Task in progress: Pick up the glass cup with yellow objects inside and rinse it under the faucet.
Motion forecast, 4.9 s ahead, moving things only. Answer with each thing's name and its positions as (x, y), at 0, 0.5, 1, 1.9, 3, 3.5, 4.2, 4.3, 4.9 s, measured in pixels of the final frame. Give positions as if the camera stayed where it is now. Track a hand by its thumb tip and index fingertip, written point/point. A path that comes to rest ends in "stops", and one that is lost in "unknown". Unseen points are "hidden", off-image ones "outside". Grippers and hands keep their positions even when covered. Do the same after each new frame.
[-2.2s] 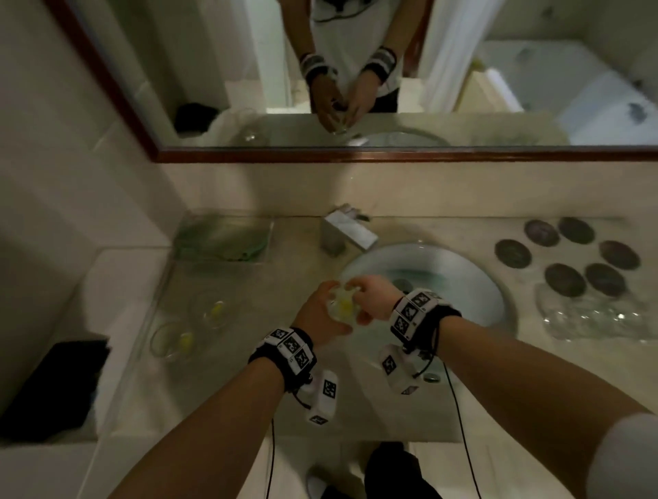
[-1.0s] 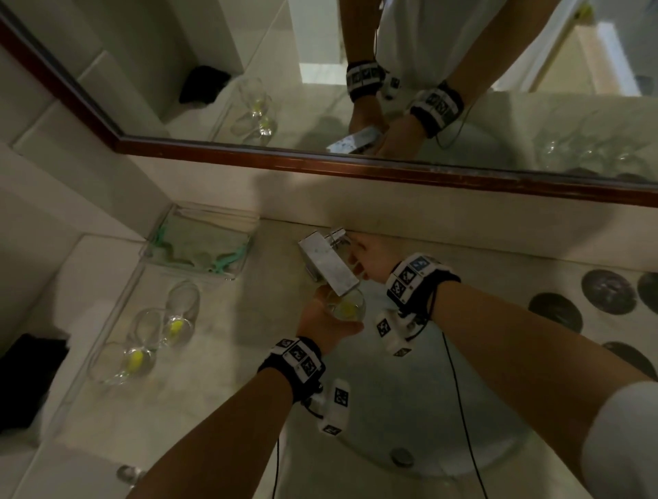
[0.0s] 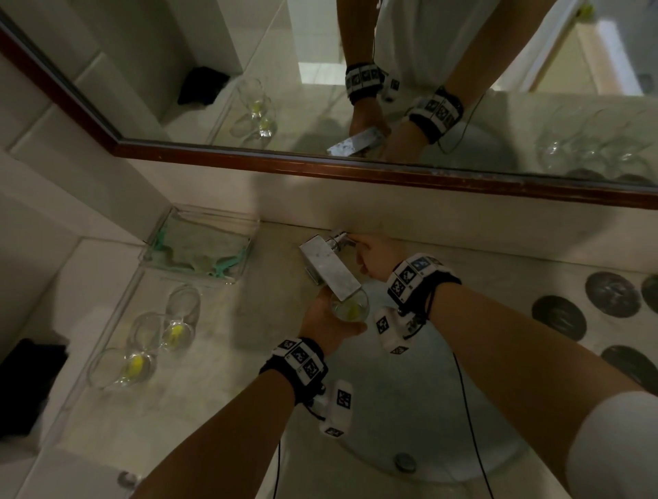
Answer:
clear glass cup with yellow contents: (351, 307) (349, 304) (352, 311) (350, 321) (359, 315) stops
left hand: (370, 325)/(347, 287) (369, 324)/(347, 286) (373, 321)/(360, 295) (355, 324)/(351, 329) (360, 329)/(362, 324) (361, 322)/(362, 315) (366, 325)/(369, 328) (369, 328)/(366, 340) (343, 342)/(337, 297)
right hand: (360, 247)/(340, 239) (367, 269)/(363, 261) (357, 295)/(353, 305) (349, 303)/(345, 309) (359, 303)/(351, 296) (359, 301)/(352, 296) (364, 304)/(356, 300) (362, 306)/(353, 302) (368, 301)/(362, 306)

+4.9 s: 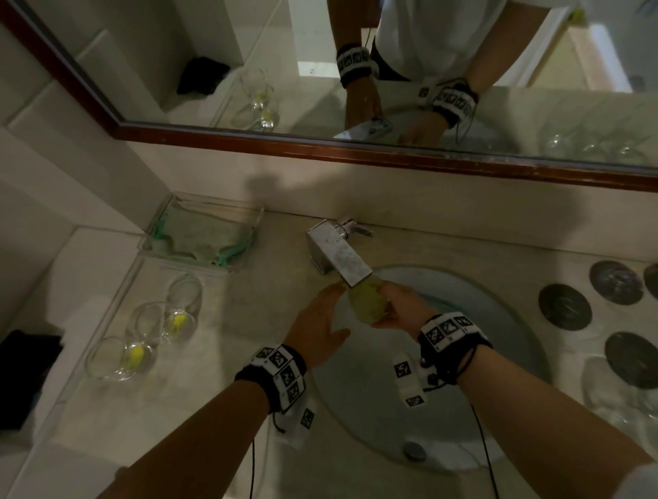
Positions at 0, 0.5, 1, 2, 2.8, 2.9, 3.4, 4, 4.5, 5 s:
clear glass cup with yellow contents: (368, 300) (361, 299) (354, 304) (346, 306) (346, 307) (346, 305) (352, 302) (351, 297) (352, 293) (357, 293)
left hand: (352, 329)/(344, 285) (378, 321)/(364, 284) (366, 332)/(361, 300) (358, 336)/(351, 325) (354, 337)/(354, 322) (355, 333)/(354, 313) (365, 325)/(352, 290) (375, 314)/(363, 282) (376, 305)/(359, 282) (372, 304)/(368, 290)
right hand: (376, 288)/(370, 294) (358, 296)/(364, 279) (344, 309)/(345, 268) (338, 310)/(344, 270) (337, 311)/(345, 280) (336, 304)/(343, 279) (339, 294)/(349, 271) (362, 288)/(357, 289) (358, 282)/(351, 285) (365, 279)/(357, 287)

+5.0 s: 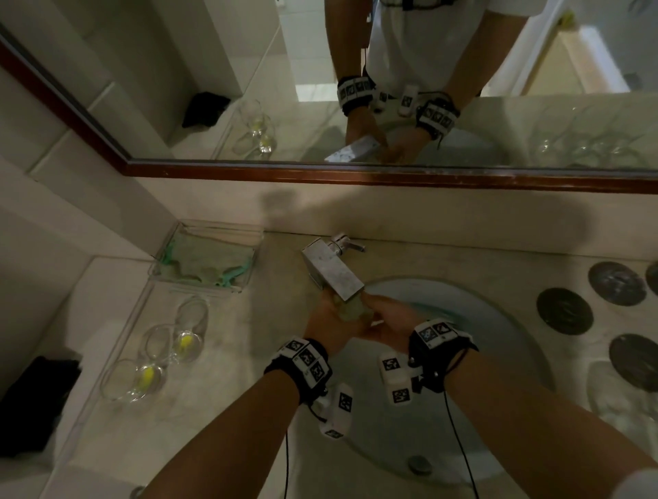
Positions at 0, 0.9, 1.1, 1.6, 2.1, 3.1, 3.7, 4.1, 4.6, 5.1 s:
clear glass cup with yellow contents: (353, 308) (349, 310) (355, 312) (351, 314) (353, 310) (370, 337) (399, 332) (409, 340) (416, 316) (611, 378)
left hand: (366, 318)/(361, 304) (365, 323)/(347, 300) (368, 333)/(353, 301) (368, 333)/(355, 302) (366, 324)/(355, 306) (374, 362)/(360, 321) (414, 357)/(409, 300) (415, 360)/(424, 310) (425, 332)/(426, 284) (608, 387)/(588, 312)
right hand: (359, 293)/(353, 302) (355, 314)/(355, 292) (351, 293)/(360, 294) (351, 297)/(349, 292) (363, 289)/(356, 279) (379, 303)/(381, 283) (401, 302)/(409, 293) (409, 309)/(424, 303) (443, 279)/(438, 283) (551, 385)/(573, 303)

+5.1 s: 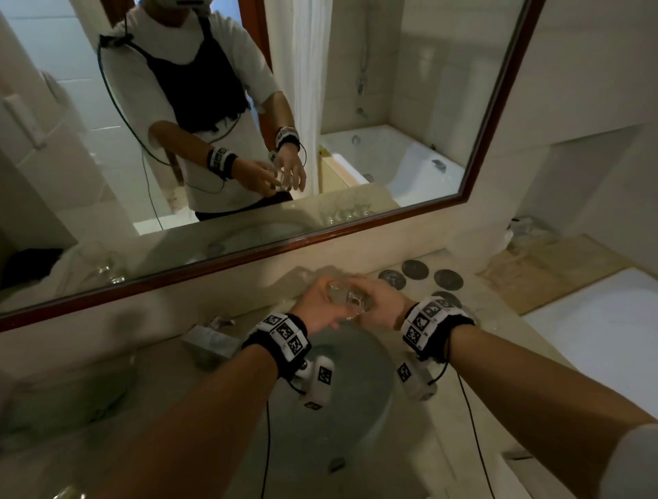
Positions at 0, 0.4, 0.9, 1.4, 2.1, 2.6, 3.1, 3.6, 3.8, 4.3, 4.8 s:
clear glass cup with yellow contents: (349, 298) (504, 302) (531, 342) (512, 352) (494, 356) stops
clear glass cup with yellow contents: outside outside outside outside outside outside outside outside outside (144, 442) (247, 406)
left hand: (363, 310)/(348, 284) (522, 311)/(519, 310) (518, 340)/(516, 335) (502, 355)/(495, 348) (485, 332)/(475, 320) (303, 360)/(296, 344) (83, 469)/(75, 449) outside outside (147, 465)/(129, 425) (259, 422)/(243, 388)
right hand: (347, 324)/(343, 284) (489, 329)/(475, 292) (528, 358)/(518, 324) (515, 371)/(501, 337) (498, 318)/(492, 294) (324, 340)/(319, 312) (135, 425)/(133, 400) outside/(45, 480) (46, 496)/(46, 482) (156, 426)/(150, 425) (253, 389)/(247, 384)

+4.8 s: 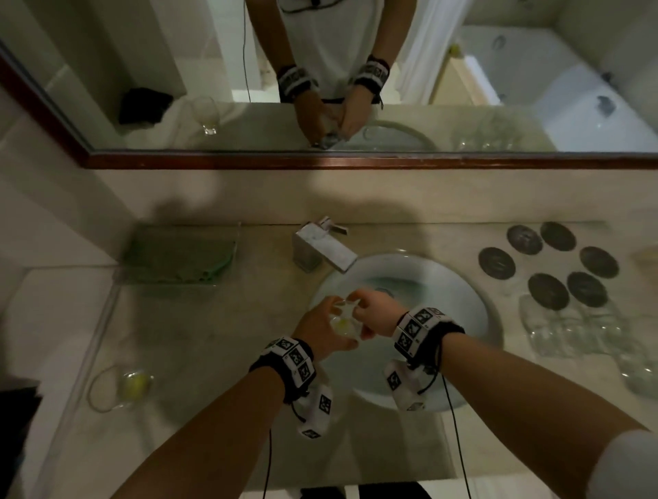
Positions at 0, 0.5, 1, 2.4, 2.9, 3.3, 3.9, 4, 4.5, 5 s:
clear glass cup with yellow contents: (345, 321) (345, 294) (341, 287) (340, 285) (339, 286) (343, 284) (346, 289) (350, 291) (347, 290) (354, 290)
left hand: (360, 344)/(344, 303) (368, 304)/(339, 281) (369, 289)/(333, 273) (367, 289)/(333, 269) (367, 289)/(336, 270) (371, 295)/(341, 271) (362, 295)/(356, 275) (355, 296)/(349, 279) (357, 296)/(355, 283) (371, 292)/(357, 309)
right hand: (358, 310)/(350, 301) (360, 238)/(354, 230) (346, 229)/(328, 225) (346, 225)/(327, 223) (345, 223)/(329, 223) (361, 262)/(356, 263) (357, 277)/(351, 283) (361, 278)/(355, 282) (350, 276)/(348, 275) (359, 277)/(353, 273)

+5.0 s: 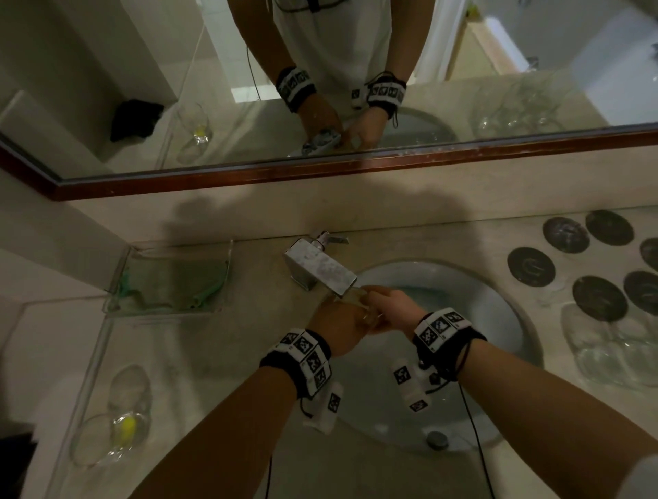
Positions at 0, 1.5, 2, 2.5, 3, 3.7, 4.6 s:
left hand: (376, 316)/(362, 334) (362, 323)/(366, 304) (356, 327)/(363, 324) (365, 330)/(348, 297) (370, 326)/(356, 293) (359, 335)/(357, 318) (358, 334)/(347, 311)
right hand: (362, 297)/(357, 291) (354, 300)/(353, 297) (357, 306)/(353, 312) (367, 294)/(362, 299) (340, 302)/(358, 274) (340, 301)/(346, 277) (336, 294)/(345, 277)

